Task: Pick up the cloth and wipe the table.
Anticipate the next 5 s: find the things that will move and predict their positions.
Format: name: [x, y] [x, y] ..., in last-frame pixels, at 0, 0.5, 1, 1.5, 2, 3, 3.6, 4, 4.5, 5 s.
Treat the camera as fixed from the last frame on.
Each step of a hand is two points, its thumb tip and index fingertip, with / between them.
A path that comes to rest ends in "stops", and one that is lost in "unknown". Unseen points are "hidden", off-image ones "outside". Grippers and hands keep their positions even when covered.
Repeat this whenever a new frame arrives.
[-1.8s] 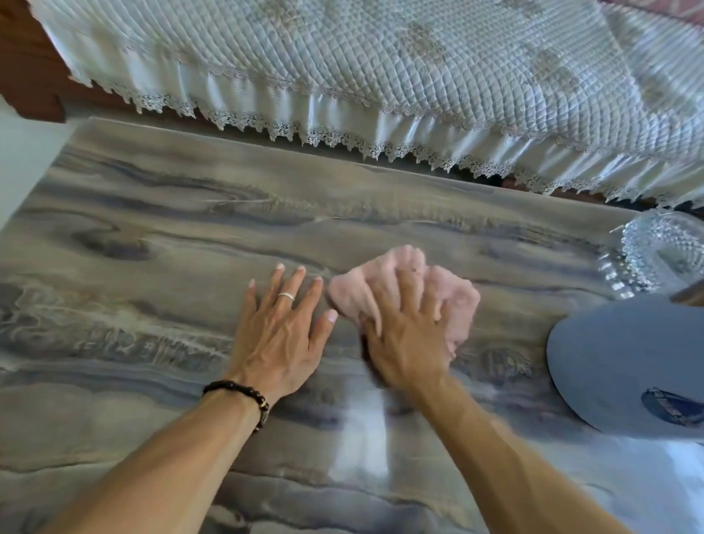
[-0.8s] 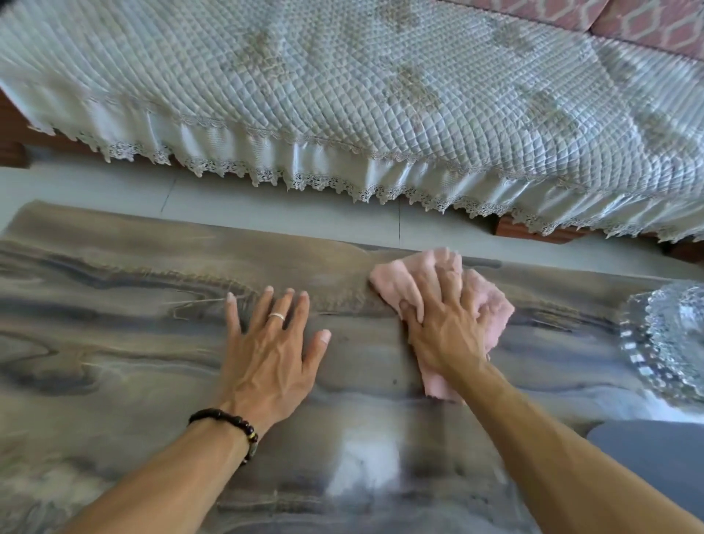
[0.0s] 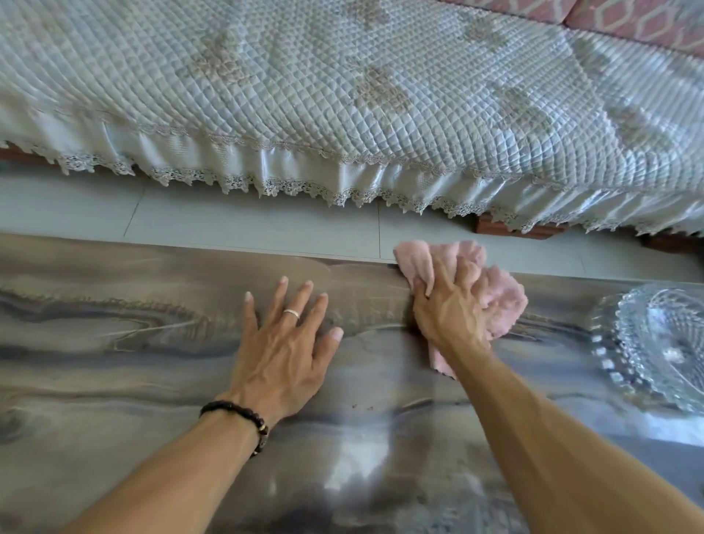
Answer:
pink cloth: [460, 295] [442, 341] [484, 376] [447, 485] outside outside outside outside outside outside
left hand: [339, 328]/[323, 299] [377, 340]/[355, 305] [375, 447]/[353, 379] [367, 484]/[347, 417] outside/[332, 494] outside outside outside outside outside
right hand: [421, 279]/[435, 253] [401, 376]/[401, 333] [445, 375]/[450, 338] [399, 515]/[400, 448] outside/[419, 527] outside outside outside outside outside

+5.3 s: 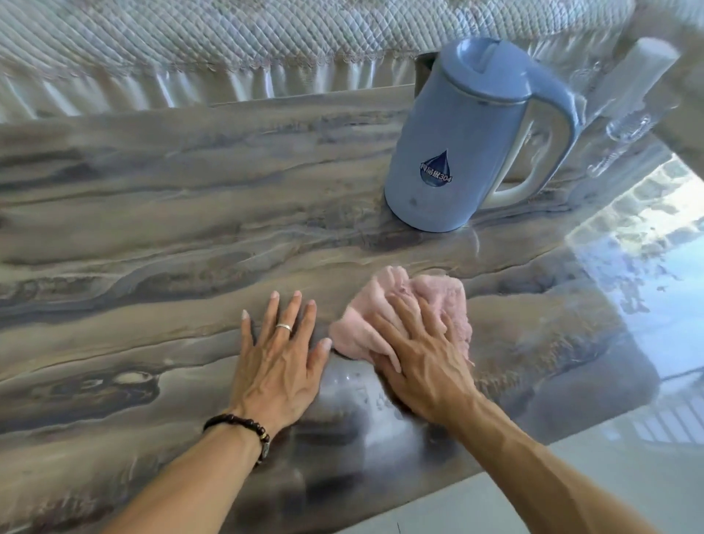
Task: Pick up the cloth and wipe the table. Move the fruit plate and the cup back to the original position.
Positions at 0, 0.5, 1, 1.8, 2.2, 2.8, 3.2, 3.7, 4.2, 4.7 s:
pink cloth: [405, 317] [390, 271] [340, 210] [329, 148] [354, 131] [325, 119] [337, 120] stops
glass fruit plate: [455, 78] [455, 78] [455, 78] [455, 78] [455, 78] [455, 78] [455, 78] [472, 107] [469, 111] [392, 21]
left hand: [327, 339]/[312, 306] [299, 284]/[285, 268] [273, 226]/[260, 221] [265, 135]/[255, 125] [266, 137]/[257, 126] [259, 115]/[250, 98] outside [459, 78]/[439, 56] [449, 83]/[435, 57] outside
right hand: [378, 353]/[370, 316] [365, 280]/[363, 258] [314, 219]/[310, 189] [304, 144]/[301, 131] [322, 116]/[323, 92] [291, 121]/[297, 91] outside [526, 96]/[521, 85] [527, 87]/[521, 67] outside

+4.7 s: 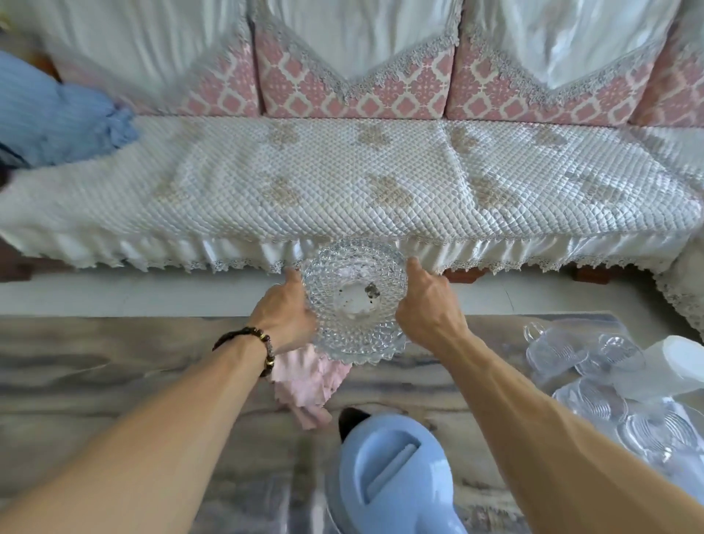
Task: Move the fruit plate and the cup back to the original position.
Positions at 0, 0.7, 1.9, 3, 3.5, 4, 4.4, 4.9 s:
glass fruit plate: [355, 299] [157, 528] outside stops
clear glass cup with handle: hidden hidden hidden [593, 400] [598, 436] outside outside outside
clear glass cup with handle: [656, 425] [656, 425] [656, 425] [669, 424] outside outside outside outside
left hand: [308, 308]/[293, 263] outside/[73, 523] [349, 503]/[321, 427] [590, 415]/[596, 369] [592, 464]/[602, 388] outside outside outside
right hand: [418, 298]/[409, 251] [216, 506]/[207, 450] [445, 459]/[448, 378] [663, 440]/[652, 391] outside outside outside outside

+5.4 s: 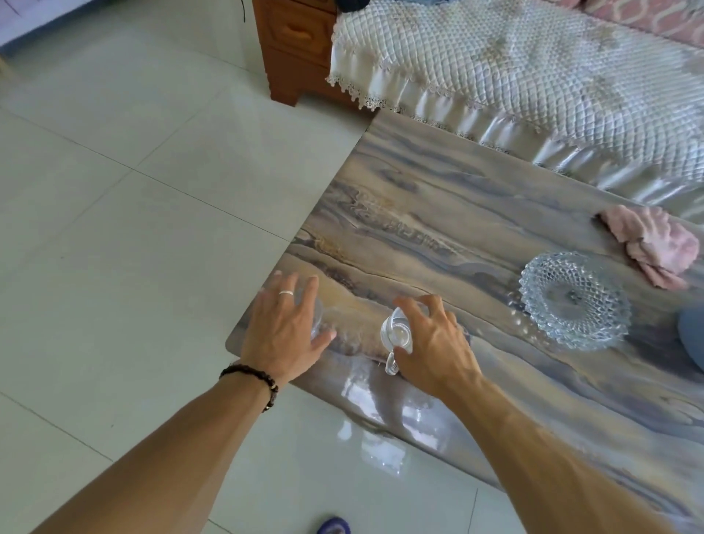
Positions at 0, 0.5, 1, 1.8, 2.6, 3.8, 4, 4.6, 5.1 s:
clear glass cup with handle: [305, 314] [311, 327] [311, 327] hidden hidden hidden hidden hidden hidden
clear glass cup with handle: [400, 333] [472, 388] [482, 397] hidden hidden hidden hidden hidden hidden
clear glass cup with handle: outside outside outside outside outside outside outside [506, 139] [433, 120]
clear glass cup with handle: outside outside outside outside outside outside outside [546, 153] [481, 153]
left hand: [331, 332]/[311, 279] [392, 367]/[383, 339] [425, 384]/[408, 347] outside outside outside outside [520, 143]/[531, 110] [438, 134]/[442, 105]
right hand: [400, 348]/[394, 297] [464, 402]/[466, 350] [496, 400]/[514, 339] outside outside outside outside [568, 146]/[570, 107] [487, 146]/[486, 112]

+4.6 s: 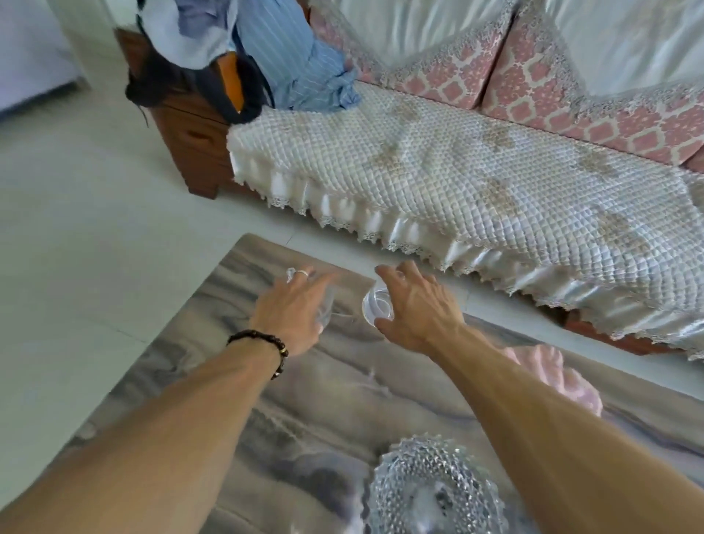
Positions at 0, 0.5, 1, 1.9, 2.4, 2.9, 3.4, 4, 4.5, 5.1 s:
clear glass cup with handle: [316, 303] [263, 261] [251, 262] stops
clear glass cup with handle: [381, 304] [324, 287] [324, 285] [363, 312] stops
white paper roll: outside outside outside outside outside outside outside outside outside [494, 349]
left hand: [322, 314]/[333, 273] [268, 278]/[271, 245] [263, 280]/[256, 240] [314, 347]/[314, 310] [561, 386]/[527, 332] outside outside outside outside [527, 360]/[505, 331]
right hand: [376, 318]/[379, 268] [314, 296]/[315, 254] [314, 294]/[314, 254] [352, 325]/[360, 273] [627, 372]/[644, 307] outside outside outside outside [533, 367]/[533, 335]

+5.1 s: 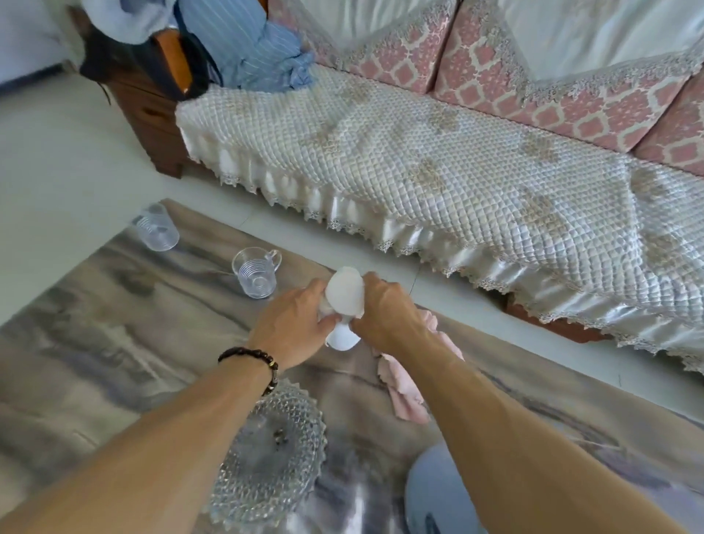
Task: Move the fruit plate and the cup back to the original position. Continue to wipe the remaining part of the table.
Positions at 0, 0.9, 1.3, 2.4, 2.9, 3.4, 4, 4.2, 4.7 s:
pink cloth: [412, 374] [412, 374] [412, 374] [412, 374] [412, 374] [412, 374] [412, 374] [412, 374] [405, 359]
white paper roll: [344, 306] [318, 313] [318, 321] stops
blue electric kettle: [442, 493] [442, 493] [442, 493] [330, 508] [168, 527] [174, 508] outside outside hidden
left hand: [343, 308]/[333, 282] [312, 334]/[298, 296] [442, 519]/[405, 435] outside outside outside outside/[367, 497] [398, 469]/[384, 398] [380, 417]/[367, 345]
right hand: [355, 317]/[366, 290] [341, 333]/[357, 293] [502, 445]/[513, 424] outside outside outside [435, 525]/[431, 452] [433, 444]/[434, 398] [376, 348]/[383, 321]

